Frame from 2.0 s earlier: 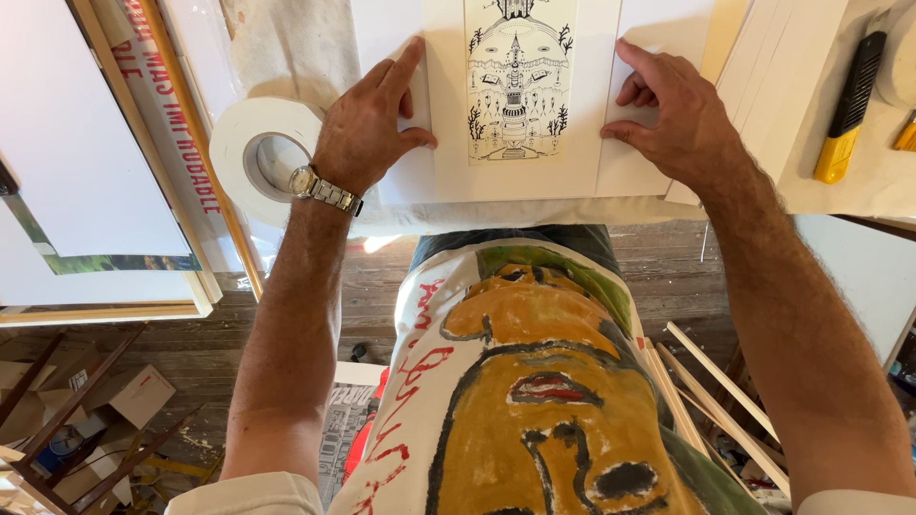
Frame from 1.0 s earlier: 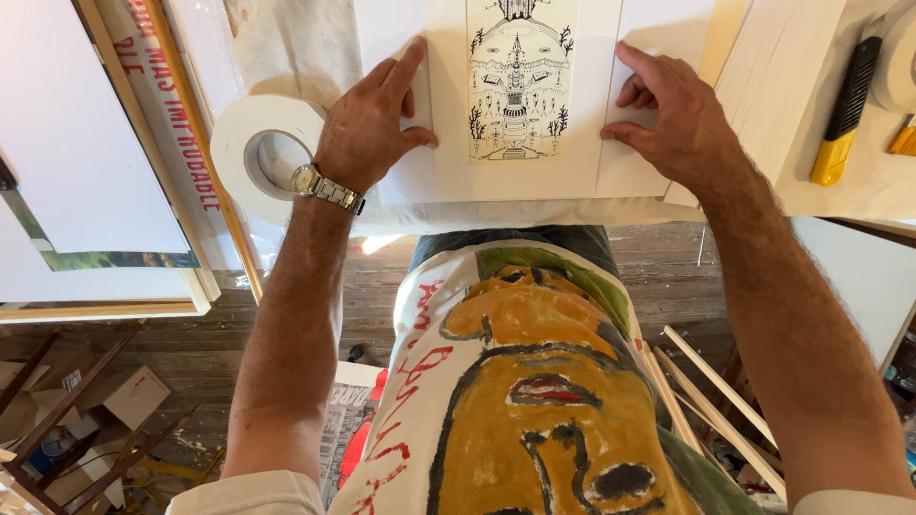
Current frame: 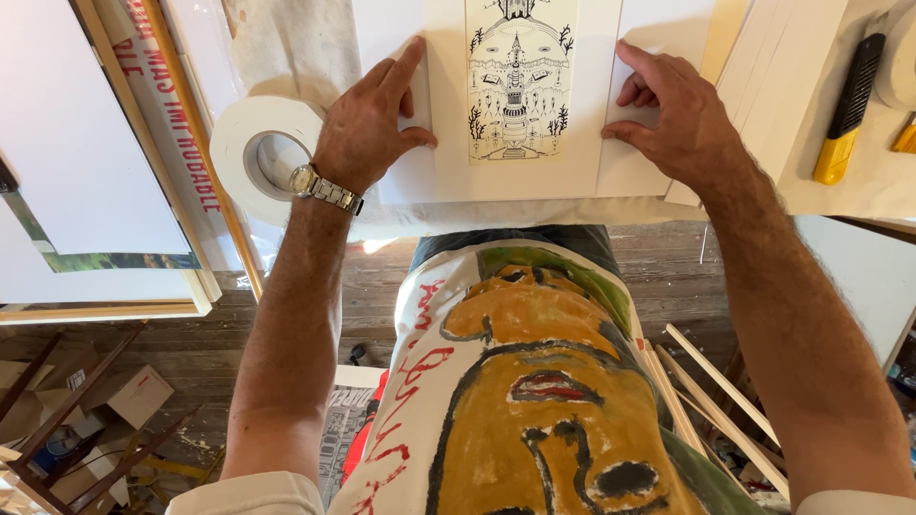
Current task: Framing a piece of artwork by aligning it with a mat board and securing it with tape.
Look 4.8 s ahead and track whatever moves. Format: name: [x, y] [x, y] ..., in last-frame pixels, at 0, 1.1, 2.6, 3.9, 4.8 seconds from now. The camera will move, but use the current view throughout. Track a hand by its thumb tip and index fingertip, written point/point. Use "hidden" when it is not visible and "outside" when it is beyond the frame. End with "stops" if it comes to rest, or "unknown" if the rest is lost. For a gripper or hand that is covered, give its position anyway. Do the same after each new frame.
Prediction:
strip of beige masking tape: [724, 36] [724, 36] [724, 36] outside outside
left hand: [434, 145]/[419, 41] [433, 143]/[419, 40] [519, 155]/[500, 110] outside outside
right hand: [611, 133]/[618, 48] [611, 132]/[617, 49] [761, 23]/outside outside outside

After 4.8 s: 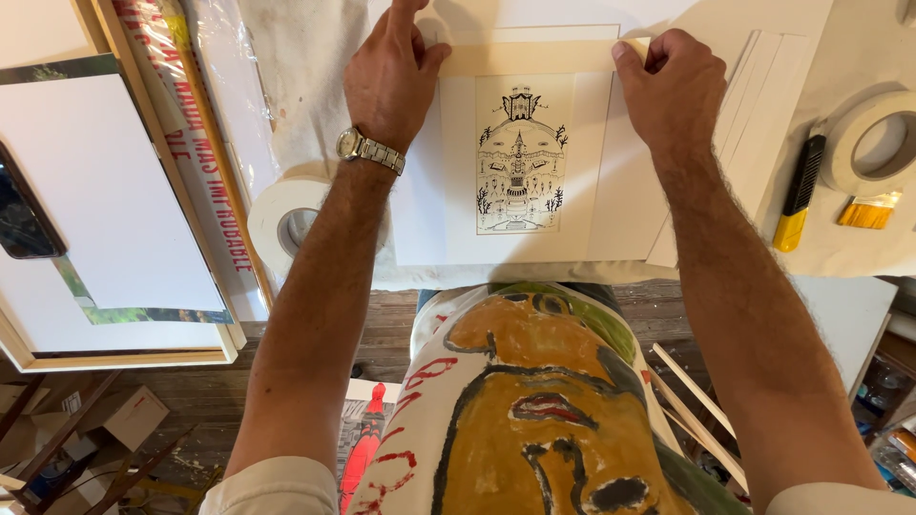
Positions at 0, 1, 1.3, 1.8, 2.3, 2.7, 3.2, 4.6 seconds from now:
strip of beige masking tape: [530, 56] [505, 54] [505, 54] [516, 53] [515, 52] [512, 51] [536, 55] [761, 118]
left hand: [444, 50]/[423, 6] [448, 63]/[467, 50] [479, 73]/[477, 58] [492, 77]/[491, 67] [485, 83]/[492, 61] [480, 81]/[489, 64] [475, 81]/[481, 78] [439, 157]/[430, 132]
right hand: [622, 46]/[649, 77] [513, 54]/[562, 51] [501, 63]/[571, 28] [499, 60]/[560, 30] [498, 65]/[563, 40] [507, 58]/[553, 46] [605, 73]/[624, 35] [620, 128]/[627, 115]

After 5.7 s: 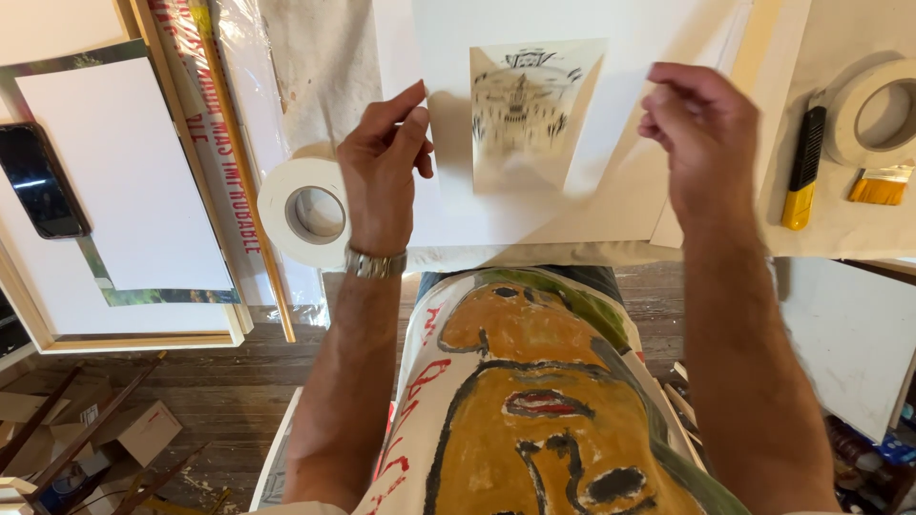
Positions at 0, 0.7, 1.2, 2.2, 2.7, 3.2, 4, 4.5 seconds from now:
white mat board: [532, 114] [547, 98] [541, 101] [524, 137] [505, 130] [518, 120] stops
ink drawing on cream paper: [531, 112] [547, 100] [539, 104] [525, 136] [506, 131] [520, 118] stops
left hand: [420, 114]/[424, 90] [432, 178]/[423, 133] [440, 182]/[433, 149] [456, 54]/[480, 50] unknown
right hand: [655, 100]/[646, 73] [645, 182]/[664, 136] [621, 184]/[631, 151] [660, 196]/[653, 186] [495, 246]/[485, 253] [478, 229]/[465, 239] [477, 236]/[465, 238] [510, 240]/[496, 243]

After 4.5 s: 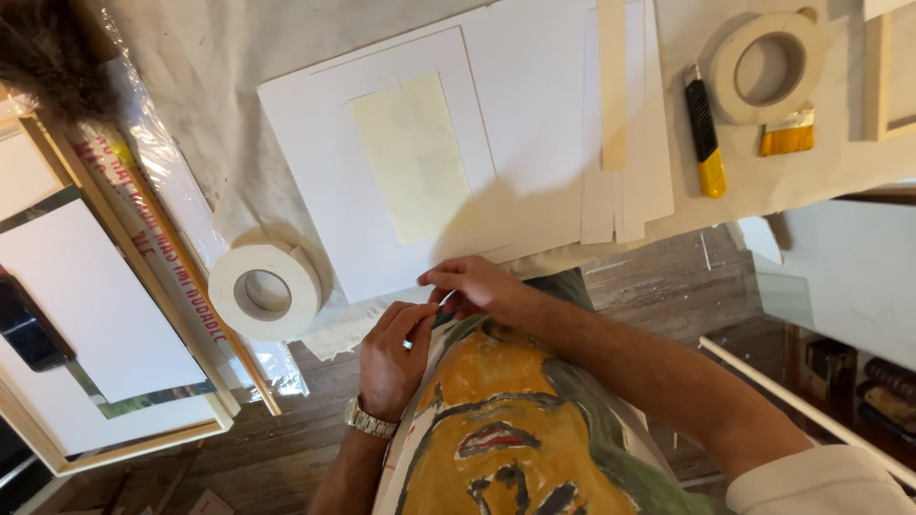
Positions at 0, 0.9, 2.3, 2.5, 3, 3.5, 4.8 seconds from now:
strip of beige masking tape: [613, 79] [655, 70] [345, 180] [347, 174] stops
left hand: [429, 313]/[437, 306] [439, 300]/[445, 293] [387, 266]/[412, 277] [394, 251]/[421, 268] [392, 245]/[415, 261] [399, 257]/[408, 283] [391, 279]/[389, 258]
right hand: [430, 274]/[424, 278] [601, 154]/[626, 158] [342, 101]/[350, 95] [334, 95]/[339, 85] [340, 84]/[346, 76] stops

